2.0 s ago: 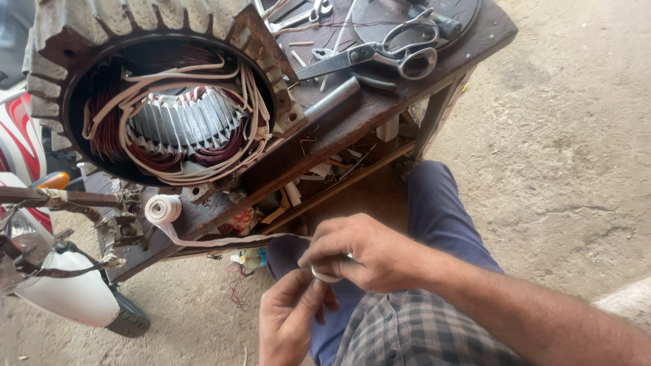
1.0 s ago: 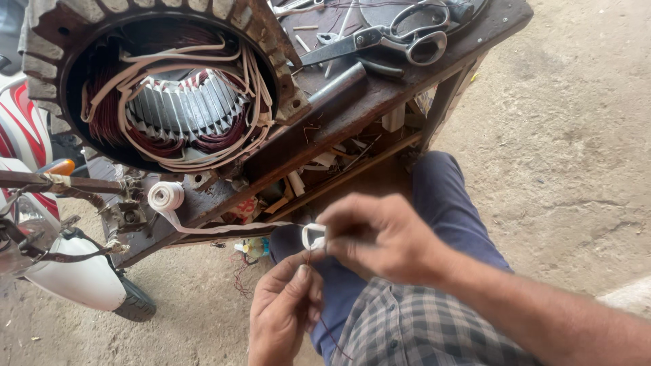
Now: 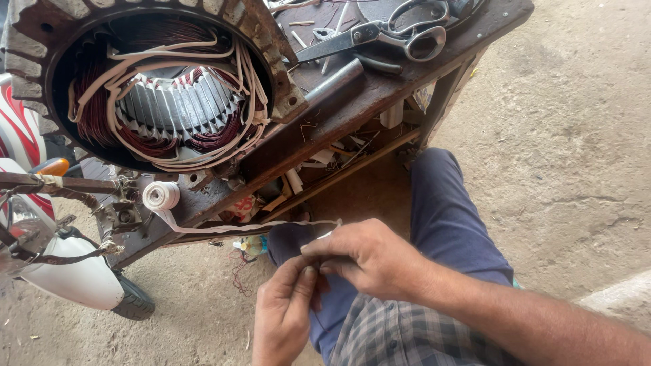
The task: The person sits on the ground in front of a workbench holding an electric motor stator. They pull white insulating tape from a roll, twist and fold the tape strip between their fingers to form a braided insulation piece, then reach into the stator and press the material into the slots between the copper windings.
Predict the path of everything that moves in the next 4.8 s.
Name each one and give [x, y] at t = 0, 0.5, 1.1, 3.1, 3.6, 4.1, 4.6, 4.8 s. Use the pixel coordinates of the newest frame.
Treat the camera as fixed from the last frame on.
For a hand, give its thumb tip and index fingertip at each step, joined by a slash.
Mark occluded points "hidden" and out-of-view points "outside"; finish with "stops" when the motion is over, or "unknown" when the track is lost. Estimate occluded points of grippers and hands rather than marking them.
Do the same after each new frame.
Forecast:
white insulating tape strip: [315, 223] [308, 237] [321, 239] hidden [308, 217] [277, 253] [293, 240] [297, 247]
thin copper wire: [318, 309] [316, 311] [317, 316] hidden hidden hidden [355, 308] [359, 308]
left hand: [311, 269]/[323, 259] [297, 263]/[308, 256] [309, 271]/[318, 256] outside [362, 256]/[345, 233] [327, 259]/[316, 239] [336, 259]/[336, 239] [344, 264]/[338, 237]
right hand: [326, 267]/[305, 249] [328, 256]/[307, 231] [327, 256]/[306, 227] [368, 231]/[355, 227] [375, 234]/[361, 229] [362, 247]/[352, 243] [361, 252]/[359, 226] [369, 263]/[371, 243]

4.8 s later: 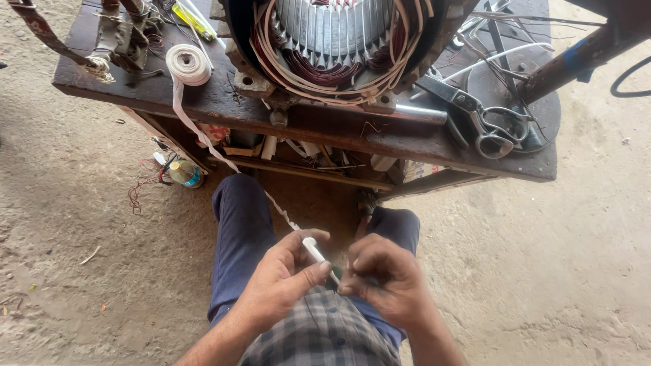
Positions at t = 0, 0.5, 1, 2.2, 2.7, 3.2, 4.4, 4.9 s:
white insulating tape strip: [289, 221] [296, 220] [293, 223] [281, 221] [274, 218] [285, 206] [299, 211] [303, 234]
thin copper wire: [310, 311] hidden hidden hidden hidden hidden hidden [304, 277]
left hand: [327, 266]/[326, 237] [340, 285]/[350, 258] [341, 281]/[347, 280] [330, 262]/[332, 257] [321, 252]/[325, 248] [314, 249]/[312, 240] [295, 268]/[312, 262] [296, 279]/[307, 285]
right hand: [348, 279]/[361, 264] [361, 276]/[371, 244] [359, 274]/[362, 236] [323, 281]/[345, 218] [326, 262]/[339, 221] [331, 248]/[328, 238] [322, 259]/[321, 255] [325, 248]/[325, 241]

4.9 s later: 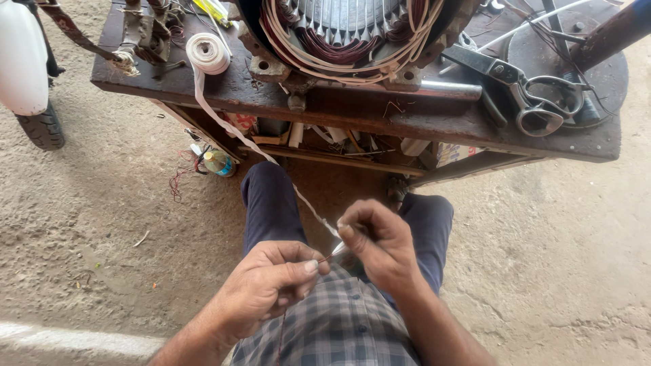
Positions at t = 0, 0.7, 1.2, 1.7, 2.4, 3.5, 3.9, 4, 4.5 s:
white insulating tape strip: [321, 220] [326, 202] [317, 209] [317, 223] [344, 194] [321, 204] [317, 210] stops
thin copper wire: [323, 263] [296, 323] [300, 322] hidden hidden [292, 322] [291, 322] [293, 323] [293, 327]
left hand: [315, 264]/[327, 271] [308, 254]/[329, 248] [301, 248]/[325, 239] [311, 271]/[320, 274] [320, 279]/[334, 272] [299, 242]/[313, 257] [292, 239]/[300, 259] [293, 240]/[300, 257] [299, 248]/[305, 253]
right hand: [344, 234]/[345, 227] [383, 196]/[378, 193] [334, 249]/[337, 248] [340, 244]/[337, 242] [395, 198]/[388, 198] [326, 257]/[329, 254] [316, 261]/[319, 255] [316, 260]/[318, 255] [319, 257]/[321, 253]

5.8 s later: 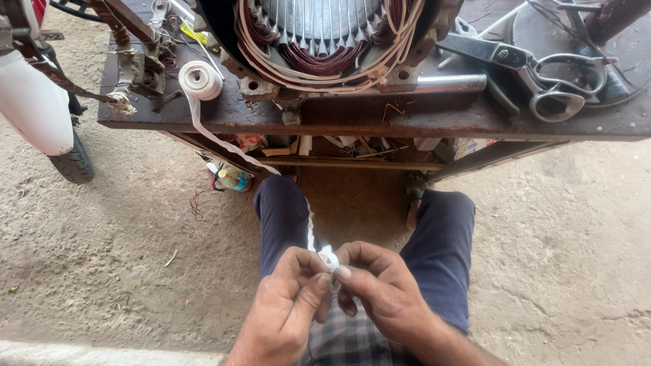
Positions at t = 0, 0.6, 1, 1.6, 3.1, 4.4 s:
white insulating tape strip: [310, 226] [306, 223] [306, 216] [309, 235] [320, 237] [320, 237]
thin copper wire: hidden hidden hidden [330, 279] [350, 291] [350, 300]
left hand: [325, 278]/[327, 277] [327, 276]/[328, 274] [323, 283]/[332, 281] [317, 285]/[331, 288] [342, 307]/[347, 303] [340, 310]/[348, 298]
right hand: [343, 269]/[335, 273] [348, 269]/[341, 273] [347, 283]/[344, 279] [338, 276]/[340, 273] [361, 284]/[367, 287] [355, 303]/[365, 300]

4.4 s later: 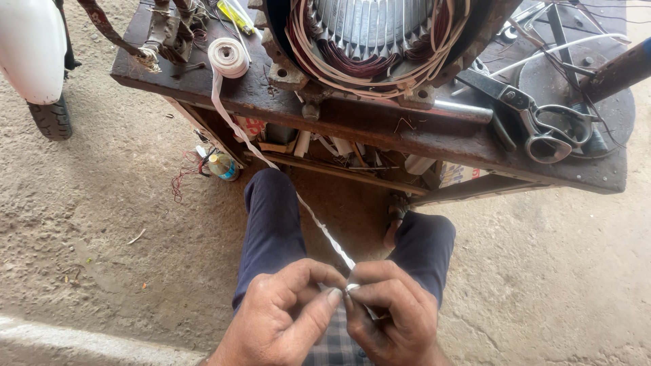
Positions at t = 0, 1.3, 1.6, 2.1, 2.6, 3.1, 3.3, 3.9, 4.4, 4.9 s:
white insulating tape strip: [323, 228] [320, 234] [320, 234] [321, 234] [321, 232] [317, 233] [316, 235] [308, 235] [319, 232] [304, 241]
thin copper wire: [343, 292] [336, 296] [335, 293] [336, 289] [338, 291] [330, 283] [327, 282] hidden hidden hidden
left hand: [332, 301]/[340, 291] [323, 291]/[337, 289] [320, 284]/[336, 287] [326, 289]/[340, 286] [333, 293]/[333, 295] [321, 282]/[325, 282] [322, 279]/[320, 273] [332, 281]/[332, 252] [320, 274]/[323, 244] [320, 287]/[328, 244]
right hand: [346, 295]/[357, 294] [348, 298]/[354, 295] [343, 294]/[349, 291] [343, 289]/[351, 287] [337, 295]/[349, 292] [347, 299]/[350, 260] [351, 288]/[337, 267] [350, 282]/[337, 279] [342, 288]/[327, 283] [397, 235]/[391, 240]

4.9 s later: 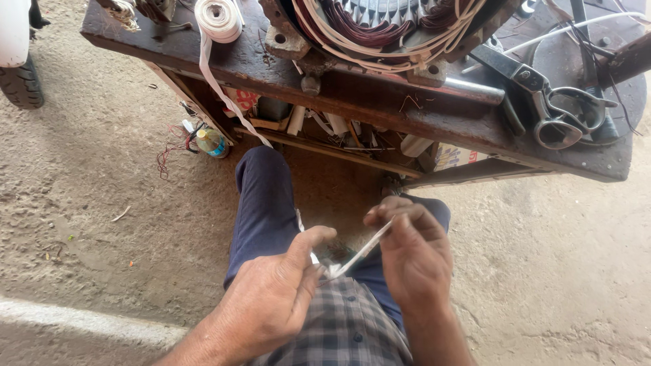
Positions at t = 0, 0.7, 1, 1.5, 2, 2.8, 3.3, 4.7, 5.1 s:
white insulating tape strip: [301, 224] [313, 224] [339, 203] [324, 217] [294, 195] [336, 192] [261, 131] [259, 134] [309, 199]
thin copper wire: hidden hidden [307, 279] [298, 268] [304, 271] [349, 185] [282, 197] [328, 162] [339, 193]
left hand: [318, 272]/[327, 228] [297, 267]/[305, 237] [295, 277]/[293, 239] [294, 280]/[294, 271] [294, 291]/[291, 280] [176, 168]/[175, 152] [343, 225]/[344, 226] [311, 200]/[321, 233] [172, 115]/[202, 115]
right hand: [399, 219]/[393, 223] [368, 239]/[356, 243] [409, 230]/[400, 230] [411, 224]/[410, 198] [310, 286]/[308, 267] [402, 246]/[395, 248] [347, 235]/[354, 232] [358, 255]/[359, 272] [386, 269]/[383, 283]

